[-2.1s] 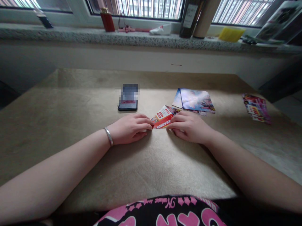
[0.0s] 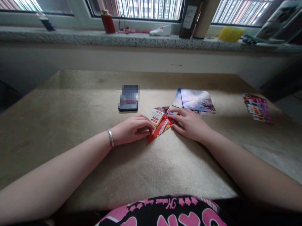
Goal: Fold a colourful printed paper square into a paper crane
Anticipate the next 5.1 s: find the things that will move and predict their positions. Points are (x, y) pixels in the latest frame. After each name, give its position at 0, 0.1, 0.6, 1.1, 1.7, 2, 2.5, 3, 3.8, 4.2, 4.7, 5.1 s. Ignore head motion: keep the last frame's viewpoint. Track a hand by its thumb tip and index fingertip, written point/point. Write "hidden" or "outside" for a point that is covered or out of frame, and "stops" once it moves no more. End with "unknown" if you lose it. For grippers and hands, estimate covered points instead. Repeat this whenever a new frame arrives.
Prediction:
colourful printed paper square, red on one side and blue on the other: (160, 122) (159, 124) (159, 124) (160, 124) (161, 127) (161, 128) (161, 126) (161, 124) (162, 116) (160, 115) (160, 117) (162, 119)
left hand: (150, 133)/(153, 132) (151, 131)/(156, 127) (151, 134)/(157, 124) (152, 135)/(157, 122) (151, 136)/(156, 114) (152, 135)/(157, 112) (147, 128)/(148, 126) (145, 126)/(148, 125) (145, 123)/(141, 125) (145, 123)/(145, 118) (142, 123)/(145, 118) (145, 124)/(145, 118)
right hand: (172, 125)/(168, 118) (171, 124)/(165, 118) (171, 124)/(165, 116) (178, 116)/(177, 124) (173, 131)/(164, 125) (174, 132)/(165, 125) (177, 129)/(169, 124) (179, 134)/(171, 127) (175, 122)/(175, 122) (173, 123)/(172, 118) (180, 124)/(174, 117) (178, 121)/(177, 122)

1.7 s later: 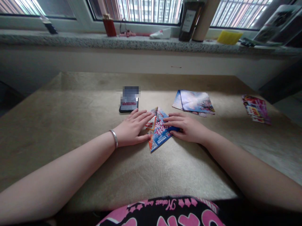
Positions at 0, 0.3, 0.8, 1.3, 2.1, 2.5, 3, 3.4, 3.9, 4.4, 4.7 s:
colourful printed paper square, red on one side and blue on the other: (159, 128) (160, 129) (160, 127) (160, 125) (161, 118) (159, 117) (159, 119) (161, 120) (160, 119) (159, 124) (159, 123)
left hand: (150, 136)/(155, 116) (151, 135)/(156, 114) (146, 129)/(147, 127) (145, 127)/(148, 126) (145, 124)/(141, 126) (144, 124)/(144, 119) (142, 124)/(144, 119) (145, 125)/(145, 120) (143, 122)/(145, 122) (148, 132)/(155, 128) (150, 138)/(154, 131)
right hand: (171, 132)/(163, 126) (172, 133)/(164, 126) (176, 130)/(167, 125) (177, 135)/(169, 128) (173, 123)/(173, 123) (172, 125)/(170, 119) (178, 125)/(172, 118) (177, 122)/(175, 123) (176, 126)/(175, 128) (174, 133)/(171, 135) (172, 135)/(169, 136)

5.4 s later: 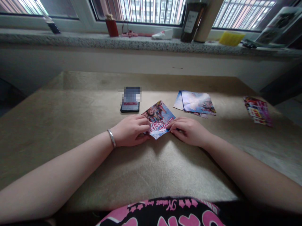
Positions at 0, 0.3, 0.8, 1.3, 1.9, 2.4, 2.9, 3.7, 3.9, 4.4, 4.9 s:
left hand: (150, 136)/(149, 134) (154, 141)/(148, 135) (152, 130)/(153, 129) (150, 125)/(154, 126) (151, 132)/(153, 127) (151, 131)/(152, 126) (151, 131)/(152, 125) (152, 132)/(155, 125) (152, 132)/(155, 125) (153, 133)/(156, 125) (154, 136)/(158, 125)
right hand: (173, 131)/(170, 134) (170, 130)/(168, 131) (170, 130)/(168, 132) (170, 129)/(166, 130) (168, 128)/(164, 128) (168, 129)/(164, 127) (168, 129)/(163, 127) (168, 129)/(163, 127) (168, 128)/(163, 127) (167, 129)/(163, 127) (167, 129)/(167, 128)

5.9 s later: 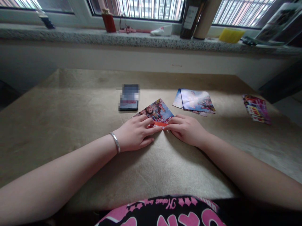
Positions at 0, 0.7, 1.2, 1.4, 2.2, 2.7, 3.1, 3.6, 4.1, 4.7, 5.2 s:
left hand: (154, 140)/(163, 128) (154, 140)/(162, 128) (154, 140)/(162, 128) (154, 140)/(162, 128) (154, 141)/(162, 129) (154, 141)/(162, 129) (154, 141)/(162, 128) (155, 140)/(163, 128) (155, 139)/(160, 129) (151, 139)/(160, 130) (144, 137)/(156, 133)
right hand: (170, 129)/(165, 130) (172, 129)/(169, 131) (180, 126)/(177, 129) (183, 126)/(179, 130) (188, 126)/(184, 130) (189, 124)/(187, 127) (175, 129)/(170, 130) (171, 131)/(160, 129) (170, 132)/(160, 130) (169, 132)/(158, 130) (171, 133)/(161, 131)

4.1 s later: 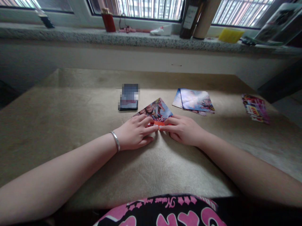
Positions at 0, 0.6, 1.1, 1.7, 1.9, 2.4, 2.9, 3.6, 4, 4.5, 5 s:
colourful printed paper square, red on one side and blue on the other: (158, 116) (157, 116) (158, 117) (159, 118) (159, 118) (160, 118) (160, 119) (160, 119) (160, 119) (163, 117) (167, 125)
left hand: (154, 139)/(159, 129) (150, 138)/(160, 129) (144, 136)/(155, 132) (140, 134)/(150, 137) (140, 133)/(148, 138) (141, 132)/(143, 139) (147, 133)/(153, 137) (144, 133)/(149, 137) (145, 132)/(147, 138) (149, 132)/(153, 134) (148, 127)/(151, 123)
right hand: (169, 132)/(159, 130) (168, 132)/(157, 129) (169, 133)/(160, 130) (170, 134)/(162, 132) (171, 133)/(162, 132) (172, 134)/(163, 132) (170, 133)/(159, 132) (186, 126)/(180, 131) (189, 124)/(184, 130) (181, 123)/(172, 124) (178, 126)/(171, 125)

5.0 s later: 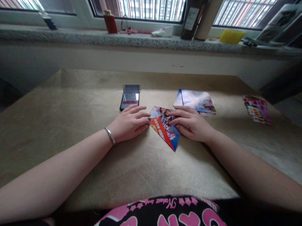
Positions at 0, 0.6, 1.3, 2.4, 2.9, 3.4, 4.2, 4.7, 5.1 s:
colourful printed paper square, red on one side and blue on the other: (166, 125) (158, 123) (158, 121) (166, 123) (167, 122) stops
left hand: (147, 126)/(151, 123) (150, 129)/(156, 121) (150, 129)/(155, 125) (151, 134)/(157, 131) (151, 136)/(160, 130) (152, 141)/(158, 128) (153, 141)/(160, 131) stops
right hand: (178, 126)/(170, 125) (168, 135)/(160, 127) (170, 134)/(165, 132) (172, 126)/(173, 130) (173, 123)/(175, 124) (172, 122)/(175, 124) (172, 123)/(171, 121) (167, 126)/(169, 128) (169, 124)/(169, 125)

